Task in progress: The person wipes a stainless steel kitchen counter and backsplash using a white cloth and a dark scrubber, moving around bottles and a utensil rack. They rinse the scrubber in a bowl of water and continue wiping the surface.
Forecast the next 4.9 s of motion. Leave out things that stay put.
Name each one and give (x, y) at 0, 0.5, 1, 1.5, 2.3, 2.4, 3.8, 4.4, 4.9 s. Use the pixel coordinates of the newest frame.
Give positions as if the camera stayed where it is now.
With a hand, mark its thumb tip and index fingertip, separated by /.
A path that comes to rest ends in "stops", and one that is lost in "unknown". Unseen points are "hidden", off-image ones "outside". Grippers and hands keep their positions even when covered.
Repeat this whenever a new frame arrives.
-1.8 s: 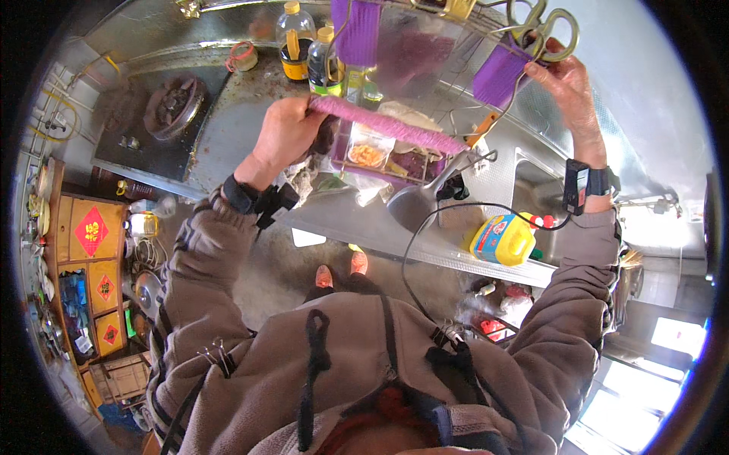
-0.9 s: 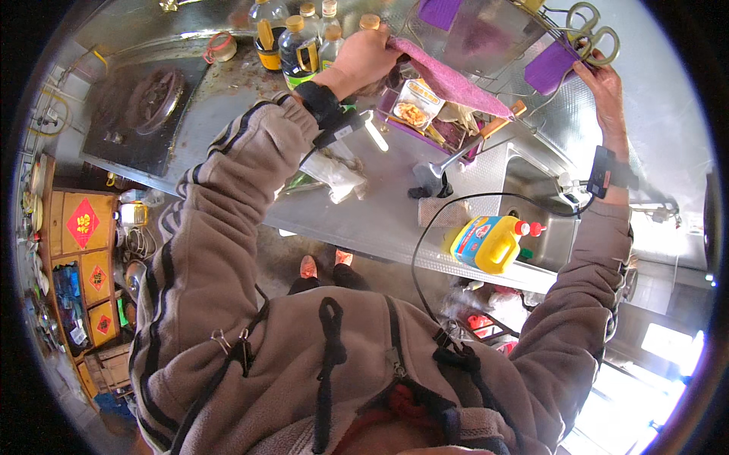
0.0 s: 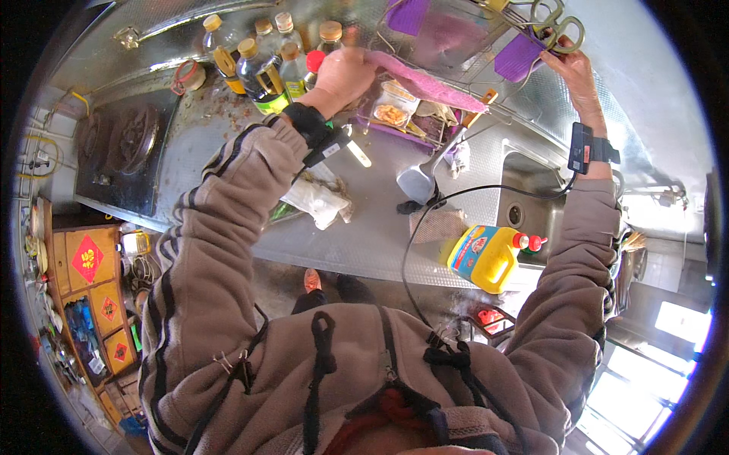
wire utensil rack with purple holders and pink cloth: (435, 74) (466, 78) (456, 86) (449, 89) (444, 87) (446, 88) (451, 85) stops
metal spatula with wooden handle: (449, 144) (448, 153) (448, 153) (447, 159) (445, 155) (445, 156) (437, 147) (490, 140) (622, 11)
dark brown patterned rag: hidden hidden hidden hidden (378, 90) (379, 91) (360, 122) (277, 222) (239, 258)
left hand: (375, 62)/(365, 62) (412, 66)/(402, 67) (402, 70)/(390, 69) (397, 64)/(387, 63) (398, 59)/(388, 59) (399, 59)/(388, 59) (382, 90)/(366, 84) (272, 189)/(284, 191) (226, 223)/(240, 227)
right hand: (541, 52)/(541, 37) (565, 62)/(562, 46) (573, 84)/(568, 64) (608, 134)/(604, 116) (454, 156)/(471, 148) (454, 157)/(469, 151) (431, 140)/(428, 143) (466, 143)/(455, 142) outside

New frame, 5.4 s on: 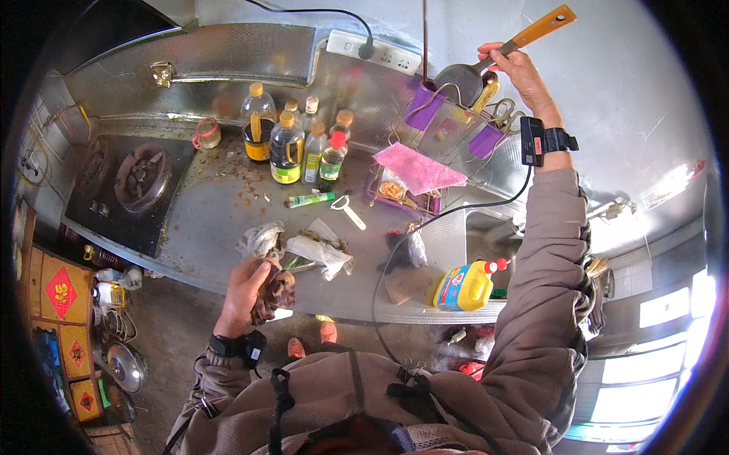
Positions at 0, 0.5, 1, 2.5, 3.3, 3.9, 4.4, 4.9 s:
metal spatula with wooden handle: (501, 52) (521, 34) (507, 98) (443, 150) (457, 149) stops
dark brown patterned rag: (275, 291) (278, 290) (280, 290) (284, 296) (270, 301) (278, 286) (262, 311) (263, 312)
white cloth: (320, 253) (320, 253) (320, 253) (320, 253) (320, 253) (320, 253) (321, 248) (340, 255)
left hand: (268, 265)/(276, 266) (273, 264)/(280, 267) (276, 264)/(282, 266) (281, 271)/(285, 275) (265, 276)/(272, 280) (270, 262)/(283, 263) (253, 283)/(267, 287) (255, 286)/(266, 289)
right hand: (492, 49)/(481, 47) (518, 27)/(507, 23) (503, 93)/(494, 93) (434, 149)/(433, 146) (461, 160)/(462, 168) (339, 283)/(329, 257) (313, 275)/(311, 253) (354, 273)/(344, 262)

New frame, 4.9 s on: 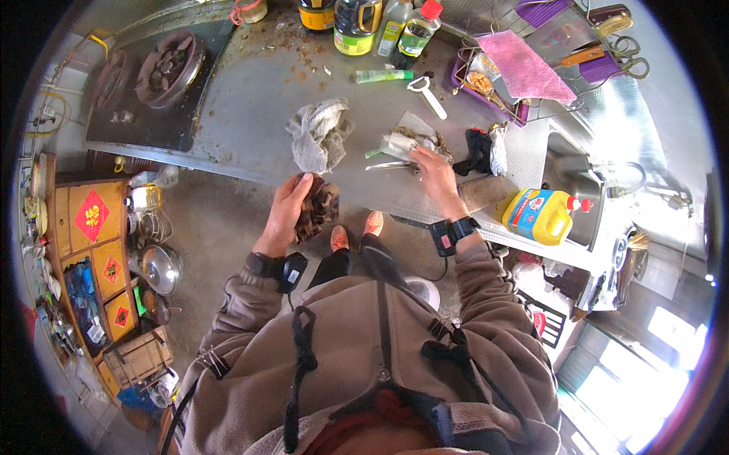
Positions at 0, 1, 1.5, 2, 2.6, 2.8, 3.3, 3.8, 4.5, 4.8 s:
dark brown patterned rag: (316, 207) (347, 200) (334, 201) (353, 194) (338, 215) (336, 227) (410, 207) (376, 202) (363, 177) (348, 181)
white cloth: (410, 143) (404, 141) (413, 139) (406, 137) (408, 148) (412, 147) (412, 147) (412, 147) (390, 154) (386, 159)
metal spoon: (387, 166) (387, 166) (387, 166) (387, 166) (365, 183) (371, 185) (484, 162) (525, 146) stops
bunch of black and whitish rags: (484, 151) (484, 151) (484, 151) (484, 151) (484, 151) (484, 151) (484, 151) (484, 151) (436, 140) (440, 109)
left hand: (308, 175)/(321, 178) (352, 185)/(350, 177) (338, 184)/(337, 176) (367, 180)/(361, 154) (350, 202)/(345, 201) (358, 215)/(351, 217) (427, 199)/(423, 197) (389, 186)/(388, 185) (373, 167)/(364, 157) (356, 167)/(346, 163)
right hand: (423, 167)/(414, 153) (398, 168)/(392, 147) (393, 152)/(388, 144) (416, 148)/(421, 123) (405, 170)/(407, 158) (390, 193)/(391, 186) (481, 159)/(476, 155) (490, 156)/(511, 150) (441, 148)/(444, 136) (427, 121)/(437, 113)

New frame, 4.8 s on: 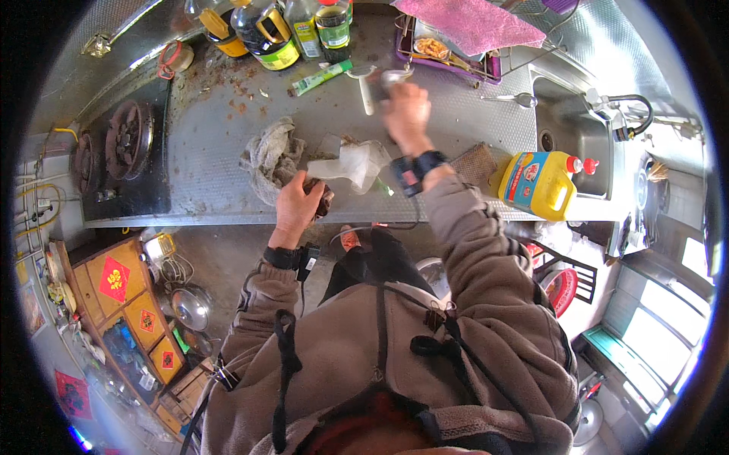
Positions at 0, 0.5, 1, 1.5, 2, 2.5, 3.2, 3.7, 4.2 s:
dark brown patterned rag: (319, 198) (283, 176) (286, 179) (288, 186) (291, 195) (298, 202) (278, 222) (277, 225) (269, 232)
white cloth: (351, 164) (309, 148) (301, 137) stops
bunch of black and whitish rags: (395, 91) (437, 124) (370, 158) stops
brown rectangular scrubbing pad: (475, 165) (475, 165) (461, 174) (500, 148) (444, 174) (436, 186) (442, 216) (433, 212) (458, 112)
white peeler: (364, 89) (318, 93) stops
crumpled grey rag: (273, 160) (267, 144) (262, 155) (271, 167) stops
left hand: (322, 182)/(312, 179) (281, 158)/(272, 153) (285, 159)/(262, 135) (287, 169)/(273, 146) (290, 177)/(279, 154) (298, 181)/(289, 158) (274, 200)/(265, 180) (271, 204)/(262, 186) (260, 212)/(248, 196)
right hand: (390, 106)/(399, 94) (434, 128)/(447, 120) (444, 159)/(473, 138) (493, 163)/(501, 144) (445, 190)/(440, 169) (441, 190)/(439, 171) (456, 222)/(449, 207) (452, 220)/(443, 205) (458, 126)/(454, 108)

